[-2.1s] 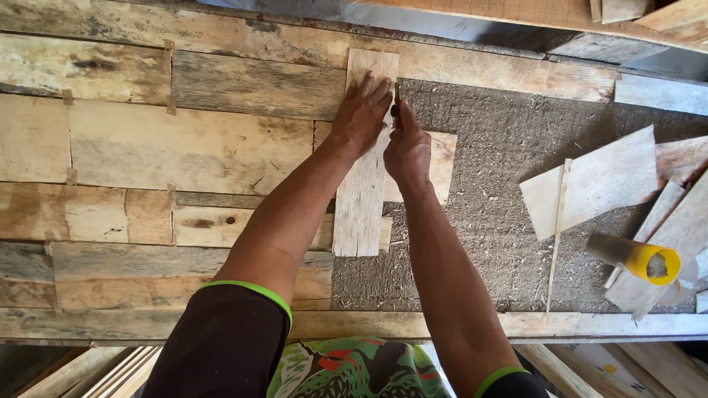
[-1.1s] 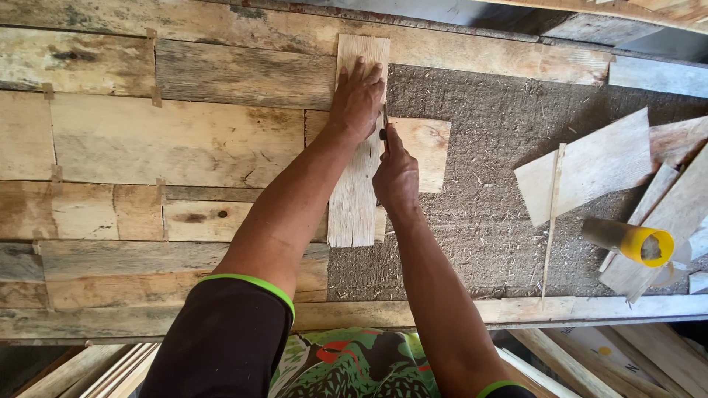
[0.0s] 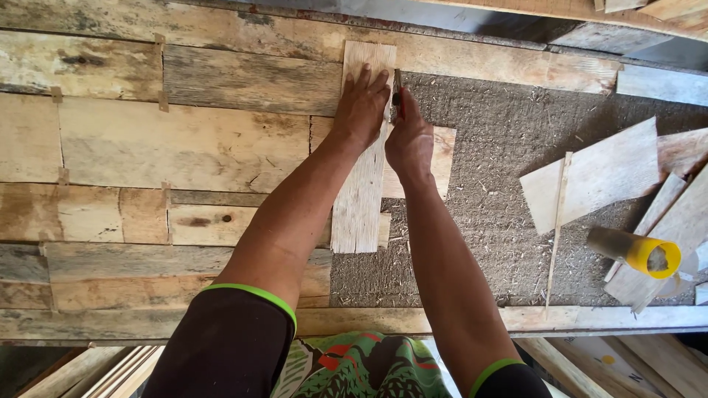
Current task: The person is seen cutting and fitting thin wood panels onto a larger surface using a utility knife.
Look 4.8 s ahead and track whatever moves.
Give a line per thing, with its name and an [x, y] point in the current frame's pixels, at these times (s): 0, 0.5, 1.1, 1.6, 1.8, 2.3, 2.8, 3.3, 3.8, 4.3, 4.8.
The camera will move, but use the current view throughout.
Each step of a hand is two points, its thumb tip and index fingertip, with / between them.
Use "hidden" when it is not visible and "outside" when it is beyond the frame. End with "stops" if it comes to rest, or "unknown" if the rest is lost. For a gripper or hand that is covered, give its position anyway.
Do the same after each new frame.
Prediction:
red utility knife: [398, 97] [397, 102] [394, 135] [393, 143] [397, 145] [403, 144] [399, 100] [397, 93] [395, 137] [399, 146] [408, 122]
left hand: [368, 115]/[385, 89] [370, 114]/[387, 87] [376, 107]/[387, 84] [381, 119]/[385, 87] [376, 117]/[385, 88] [377, 116]/[386, 88] [373, 118]/[385, 87] [376, 114]/[387, 88] [379, 115]/[388, 84] [383, 120]/[386, 87] [373, 113]/[386, 88]
right hand: [403, 117]/[406, 89] [403, 114]/[399, 90] [400, 153]/[399, 126] [401, 161]/[398, 137] [408, 160]/[401, 139] [410, 162]/[408, 137] [402, 119]/[404, 91] [400, 103]/[400, 83] [400, 150]/[398, 130] [405, 157]/[399, 135] [412, 142]/[414, 115]

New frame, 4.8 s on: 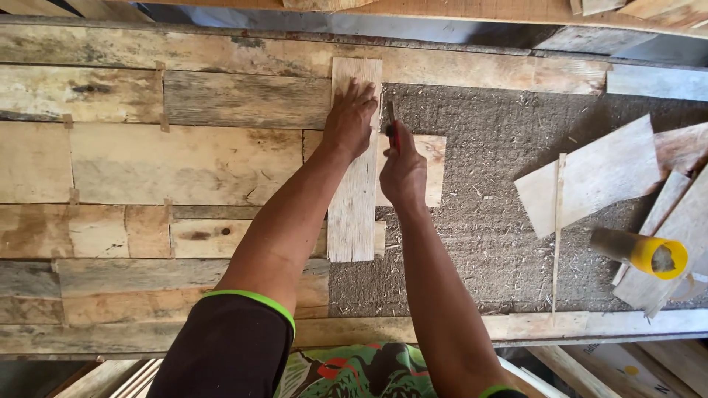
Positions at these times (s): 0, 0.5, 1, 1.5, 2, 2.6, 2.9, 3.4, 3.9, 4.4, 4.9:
long thin wood plank: [356, 166] [354, 165] [352, 164] [355, 168] [353, 163] [355, 167] [352, 160] [345, 155] [285, 237] [262, 244] [260, 248]
red utility knife: [394, 129] [380, 108] [376, 112] [383, 134] [379, 153] [442, 204] [486, 235] [490, 256] stops
left hand: [363, 124]/[374, 99] [363, 118]/[373, 98] [360, 126]/[371, 96] [363, 128]/[373, 101] [372, 129]/[372, 99] [367, 128]/[374, 96] [386, 137]/[353, 82] [363, 130]/[319, 86] [309, 228]/[223, 223] [280, 240]/[191, 235] [278, 243]/[188, 236]
right hand: [400, 149]/[401, 123] [387, 128]/[389, 99] [389, 131]/[382, 106] [388, 154]/[389, 125] [389, 166]/[385, 144] [443, 213]/[456, 190] [468, 252]/[495, 232] [445, 209]/[469, 194] [402, 106]/[380, 71] [398, 102]/[385, 104] [385, 97]/[386, 105]

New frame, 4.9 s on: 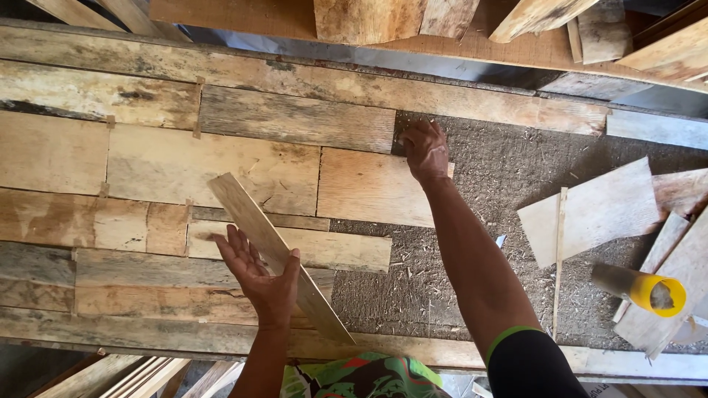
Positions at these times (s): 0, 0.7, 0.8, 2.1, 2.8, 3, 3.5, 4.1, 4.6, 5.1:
long thin wood plank: [279, 254] [267, 255] [266, 253] [264, 274] [352, 229] [381, 226] [427, 208] [502, 170] [498, 132] [489, 127]
left hand: [296, 252]/[216, 235] [279, 253]/[200, 240] [279, 251]/[201, 237] [241, 259]/[223, 210] [314, 237]/[313, 198] [287, 214]/[276, 200] [324, 211]/[293, 197] [387, 178]/[388, 176] [374, 160]/[375, 141] [376, 162]/[381, 136]
right hand: [404, 133]/[403, 140] [448, 173]/[446, 175] [451, 170]/[449, 172] [449, 331]/[434, 326] [431, 302]/[419, 289] [485, 267]/[472, 244] [538, 227]/[554, 198] [547, 183]/[541, 177] [522, 141]/[523, 135] [516, 138]/[514, 141]

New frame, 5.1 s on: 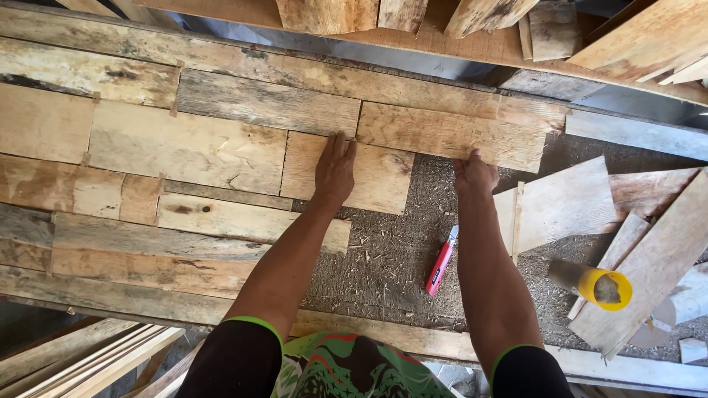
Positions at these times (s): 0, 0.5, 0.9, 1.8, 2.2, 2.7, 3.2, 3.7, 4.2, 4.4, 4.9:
left hand: [346, 163]/[352, 140] [346, 164]/[354, 140] [348, 163]/[354, 140] [350, 162]/[352, 140] [363, 170]/[358, 139] [364, 167]/[358, 138] [360, 168]/[355, 136] [362, 169]/[358, 137] [366, 243]/[355, 216] [360, 317]/[356, 291] [352, 328]/[349, 306]
right hand: [480, 149]/[480, 152] [474, 150]/[475, 155] [471, 151]/[464, 163] [463, 151]/[460, 166] [459, 152]/[458, 165] [488, 159]/[526, 152] [481, 165]/[503, 162] [479, 213]/[495, 204] [480, 271]/[486, 266] [498, 264]/[513, 256] [434, 268]/[454, 265]

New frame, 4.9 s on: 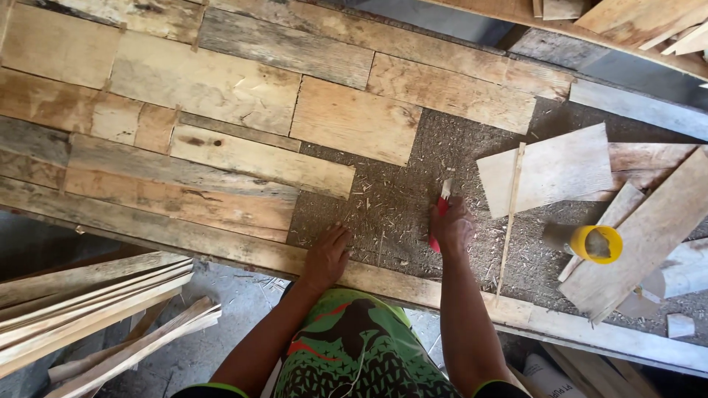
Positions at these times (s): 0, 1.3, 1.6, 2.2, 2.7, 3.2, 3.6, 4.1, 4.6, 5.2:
red utility knife: [440, 212] [524, 214] [516, 214] [514, 213] [456, 248] [451, 240] [505, 220] [512, 222] [491, 231] [445, 195]
wide pale wood panel: [545, 170] [551, 161] [554, 160] [590, 173] [527, 170] [403, 196] [362, 190] [369, 192] [382, 205] [373, 206]
narrow wooden stick: [510, 219] [510, 219] [510, 219] [510, 219] [510, 219] [510, 219] [496, 198] [506, 189] [509, 195] [509, 195]
left hand: [351, 252]/[350, 232] [352, 253]/[353, 239] [350, 252]/[353, 238] [349, 254]/[356, 235] [350, 258]/[356, 238] [390, 228]/[393, 215] [375, 218]/[368, 211] [391, 220]/[387, 214] [404, 231]/[405, 235] [427, 230]/[428, 192]
right hand: [432, 208]/[450, 207] [513, 195]/[535, 211] [533, 187]/[531, 197] [542, 198]/[545, 192] [482, 216]/[480, 208] [434, 231]/[434, 224] [505, 226]/[514, 208] [509, 223]/[522, 228] [484, 233]/[485, 228] [451, 208]/[449, 194]

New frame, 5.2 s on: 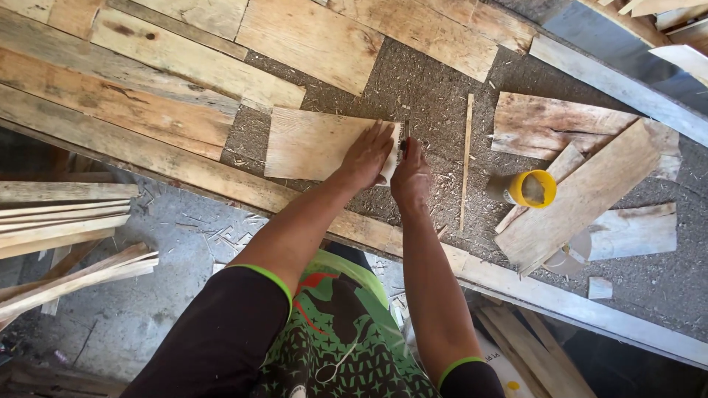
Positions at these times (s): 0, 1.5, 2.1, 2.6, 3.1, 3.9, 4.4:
red utility knife: [406, 144] [403, 131] [398, 168] [397, 200] [454, 199] [451, 230] [451, 230]
wide pale wood panel: [330, 146] [332, 139] [333, 138] [334, 141] [336, 145] [337, 154] [376, 129]
left hand: [384, 179]/[389, 138] [376, 168]/[397, 122] [372, 160]/[399, 123] [378, 176]/[400, 123] [365, 167]/[363, 136] [282, 168]/[274, 160] [336, 51]/[322, 23]
right hand: [410, 156]/[410, 141] [410, 157]/[408, 131] [406, 186]/[403, 162] [404, 219]/[402, 195] [447, 215]/[455, 191] [398, 210]/[386, 184] [396, 159]/[418, 141]

